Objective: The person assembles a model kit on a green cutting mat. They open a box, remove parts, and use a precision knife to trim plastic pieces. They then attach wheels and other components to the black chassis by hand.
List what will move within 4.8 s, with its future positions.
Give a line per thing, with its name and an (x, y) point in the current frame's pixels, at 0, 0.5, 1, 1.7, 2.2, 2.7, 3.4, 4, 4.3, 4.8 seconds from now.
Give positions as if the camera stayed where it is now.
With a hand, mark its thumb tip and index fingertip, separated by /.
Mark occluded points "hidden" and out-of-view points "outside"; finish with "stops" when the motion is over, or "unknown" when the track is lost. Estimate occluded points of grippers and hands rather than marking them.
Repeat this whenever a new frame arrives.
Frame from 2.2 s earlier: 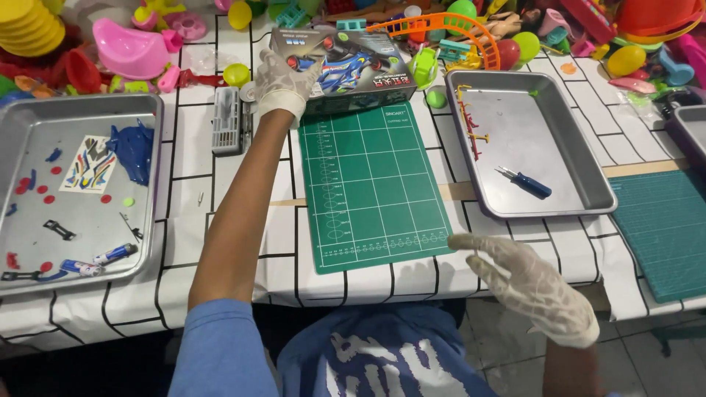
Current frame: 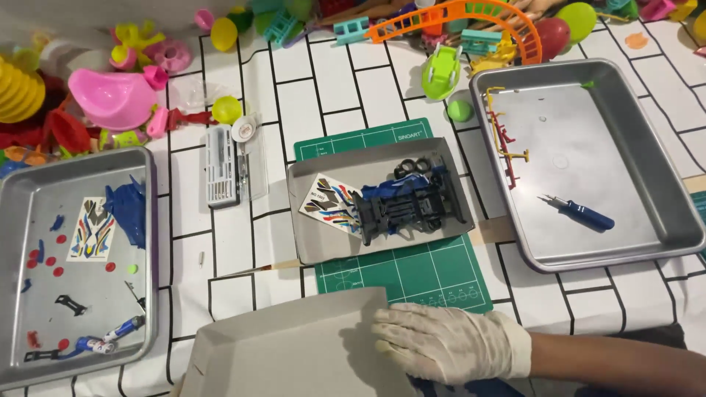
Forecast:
printed cardboard box lid: (296, 351) (317, 333) (333, 319) (292, 288) (371, 255) (365, 253) (356, 170) (358, 132) stops
gray cardboard box base: (381, 201) (373, 201) (393, 158) (427, 247) (370, 257) (365, 252) (356, 168) (353, 99) stops
right hand: (409, 361)/(382, 347) (453, 243)/(441, 225) (490, 217)/(486, 199) (542, 278)/(521, 240) (488, 292)/(465, 245) (467, 280)/(456, 250) (462, 182)/(450, 172) (392, 251)/(378, 221) (357, 260)/(351, 228) (365, 260)/(361, 230)

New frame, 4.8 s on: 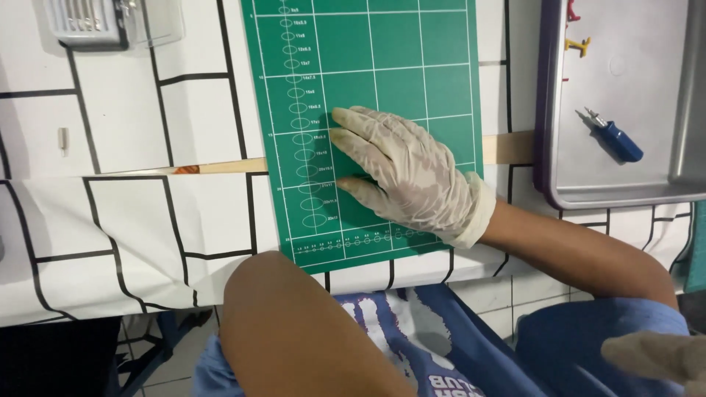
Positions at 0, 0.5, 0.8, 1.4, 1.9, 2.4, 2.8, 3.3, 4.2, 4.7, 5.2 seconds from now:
printed cardboard box lid: outside outside outside outside outside (365, 79) (352, 81) (365, 120) (344, 4) (355, 3) outside
gray cardboard box base: outside outside outside outside outside (368, 69) (353, 72) (368, 29) outside outside outside
black car chassis: outside outside outside outside outside (358, 46) (369, 57) outside outside (613, 68) (613, 68)
left hand: (385, 204)/(387, 181) (398, 211)/(401, 196) (484, 242)/(484, 224) (495, 118)/(496, 99) outside (263, 166)/(307, 154) (315, 192)/(285, 138) (265, 103)/(282, 93) outside outside outside
right hand: (335, 179)/(334, 133) (336, 184)/(338, 136) (331, 185)/(332, 139) (327, 183)/(325, 150) (336, 181)/(333, 150) (401, 110)/outside (407, 87)/outside (483, 38)/outside outside outside outside

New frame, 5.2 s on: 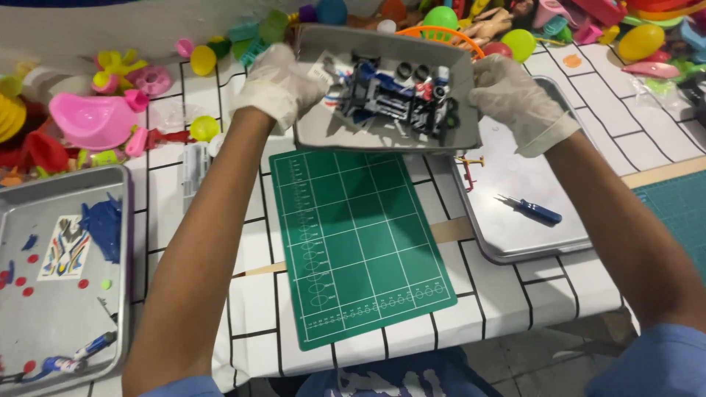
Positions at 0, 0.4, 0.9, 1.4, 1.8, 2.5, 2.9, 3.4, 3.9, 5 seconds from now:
printed cardboard box lid: (386, 93) (547, 77) (564, 87) (585, 98) (569, 117) (570, 108) (514, 74) (350, 160) (349, 179) (324, 155)
gray cardboard box base: (386, 90) (546, 77) (564, 87) (570, 113) (559, 127) (561, 119) (513, 75) (350, 160) (349, 179) (323, 118)
blue car body shell: (384, 84) (384, 84) (384, 84) (384, 84) (384, 84) (384, 84) (384, 84) (384, 84) (384, 84) (543, 164)
colorful sticker sheet: (334, 82) (522, 45) hidden hidden hidden hidden (463, 52) (309, 179) (305, 164) (303, 112)
left hand: (305, 99)/(300, 76) (492, 23)/(497, 14) unknown
right hand: (470, 100)/(447, 87) (575, 128)/(605, 93) (597, 154)/(627, 121) (620, 186)/(643, 141) (655, 145)/(641, 142) (607, 165)/(642, 129) (613, 128)/(639, 69) (353, 201)/(341, 165) (314, 173)/(307, 139) (590, 178)/(596, 201)

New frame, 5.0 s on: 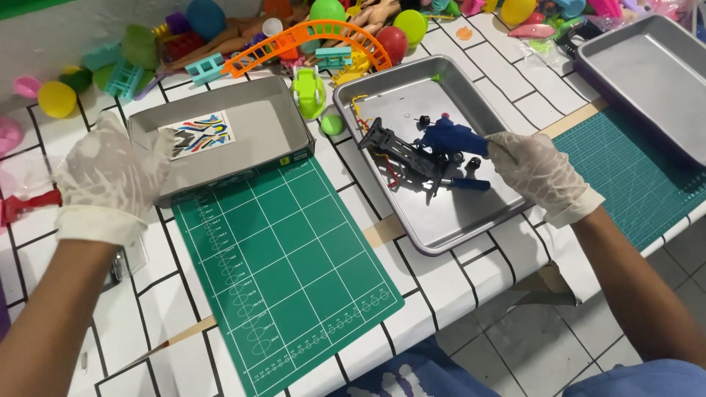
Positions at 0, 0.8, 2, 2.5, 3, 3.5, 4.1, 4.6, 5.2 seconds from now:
black car chassis: (403, 157) (400, 152) (339, 284) (303, 282) (298, 283) (289, 269) (298, 282) (293, 280) (291, 283)
blue car body shell: (455, 139) (352, 237) (262, 198) stops
black rubber tire: hidden hidden hidden (472, 147) (464, 160) (492, 169) stops
left hand: (167, 126)/(104, 119) (343, 250)/(339, 229) (342, 343)/(316, 263) (300, 331)/(263, 266) (289, 333)/(258, 271) (315, 338)/(258, 264) (315, 340)/(287, 248) (307, 341)/(274, 247) (281, 261)/(262, 237)
right hand: (494, 147)/(503, 168) (417, 180)/(421, 135) (357, 263)/(337, 246) (459, 164)/(462, 141) (453, 174)/(472, 159) (470, 142)/(461, 116) (458, 141)/(454, 120) (478, 145)/(470, 132) (391, 171)/(382, 147)

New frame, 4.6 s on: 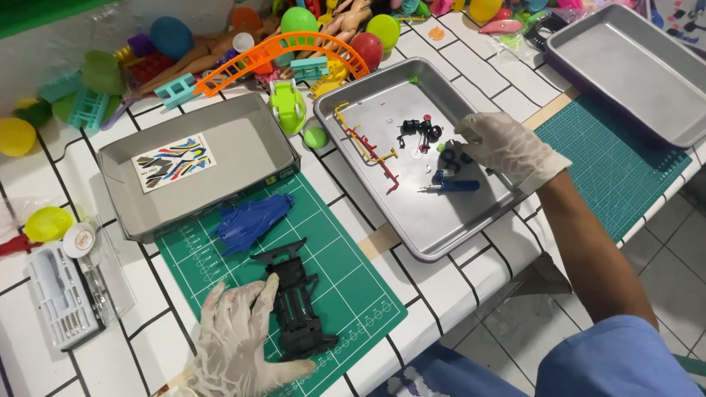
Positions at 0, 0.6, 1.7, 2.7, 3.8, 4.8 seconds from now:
small metal contact: (428, 169) hidden (270, 271) (269, 265) (274, 271) (279, 282)
left hand: (317, 367)/(273, 273) (283, 291)/(261, 269) (258, 274)/(262, 273) (261, 269)/(259, 270) (288, 305)/(252, 261) (306, 334)/(263, 262)
right hand: (466, 147)/(457, 134) (388, 188)/(377, 163) (264, 269)/(262, 255) (268, 259)/(256, 260) (275, 276)/(254, 268) (282, 269)/(259, 265)

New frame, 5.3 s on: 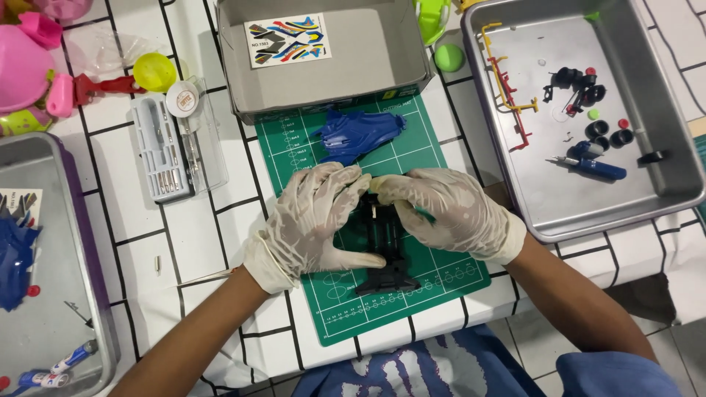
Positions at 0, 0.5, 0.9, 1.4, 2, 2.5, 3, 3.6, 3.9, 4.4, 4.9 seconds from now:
small metal contact: (568, 137) (568, 137) (568, 137) hidden hidden (365, 208) (363, 213) (383, 220) (387, 228) (391, 229) hidden
left hand: (403, 249)/(361, 174) (375, 282)/(374, 169) (376, 287)/(375, 170) (378, 278)/(372, 167) (380, 280)/(370, 172) (369, 206)/(363, 206) (349, 200)/(345, 193) (354, 210)/(346, 180) (354, 209)/(345, 189) (357, 200)/(347, 180) (338, 181)/(352, 150)
right hand: (400, 190)/(382, 167) (576, 171)/(579, 144) (617, 160)/(608, 156) (577, 128)/(571, 112) (510, 146)/(512, 145) (366, 208)/(367, 197) (369, 213)/(371, 191) (371, 217)/(379, 191) (368, 219)/(382, 210) (372, 213)/(374, 209) (382, 202)/(385, 210)

